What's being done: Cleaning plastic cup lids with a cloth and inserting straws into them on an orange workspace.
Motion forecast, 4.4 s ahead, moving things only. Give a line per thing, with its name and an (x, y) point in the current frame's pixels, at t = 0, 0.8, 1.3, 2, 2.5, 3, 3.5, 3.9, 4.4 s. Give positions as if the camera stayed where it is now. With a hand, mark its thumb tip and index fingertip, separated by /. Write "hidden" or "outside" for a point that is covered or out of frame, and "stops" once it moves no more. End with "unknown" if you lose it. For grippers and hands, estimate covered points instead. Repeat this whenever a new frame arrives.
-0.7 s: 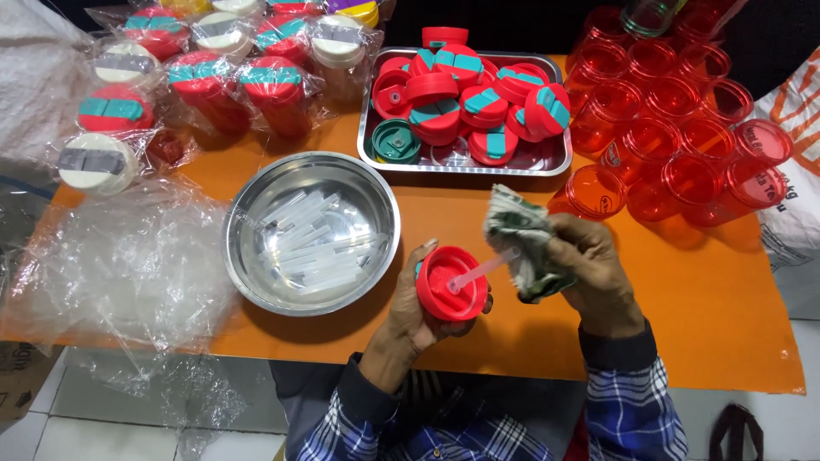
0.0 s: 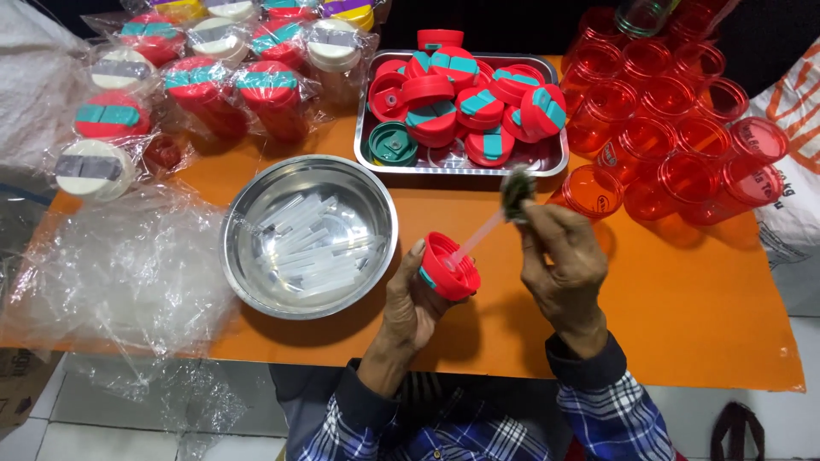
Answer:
red and teal lid with straw: (448, 268) (460, 259) (456, 268) (447, 248) (444, 243) (449, 245) (460, 168) (494, 168) (497, 180)
green and white patterned cloth: (518, 195) (473, 221) (497, 236) (558, 277) (579, 268) stops
translucent red plastic cup: (586, 195) (586, 195) (586, 195) (586, 195) (586, 195) (569, 197) (494, 209) (490, 219) (493, 223)
left hand: (417, 240)/(445, 245) (497, 285)/(440, 219) (430, 251)/(455, 243) (424, 233)/(439, 236) (429, 231)/(436, 231) (456, 252)/(426, 221) (491, 200)/(435, 113) (504, 209)/(494, 115) (505, 215)/(495, 129)
right hand: (517, 227)/(511, 217) (493, 237)/(473, 226) (500, 230)/(498, 220) (548, 268)/(544, 259) (567, 223)/(634, 190) (544, 209)/(605, 162) (470, 216)/(529, 164) (458, 214)/(519, 168) (462, 214)/(520, 170)

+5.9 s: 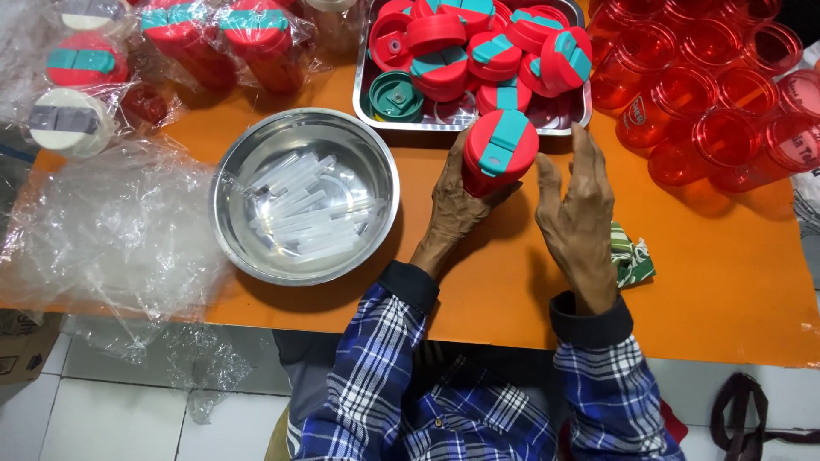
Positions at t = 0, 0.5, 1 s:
right hand: (546, 157)/(570, 118) (460, 171)/(517, 130) (491, 170)/(488, 96)

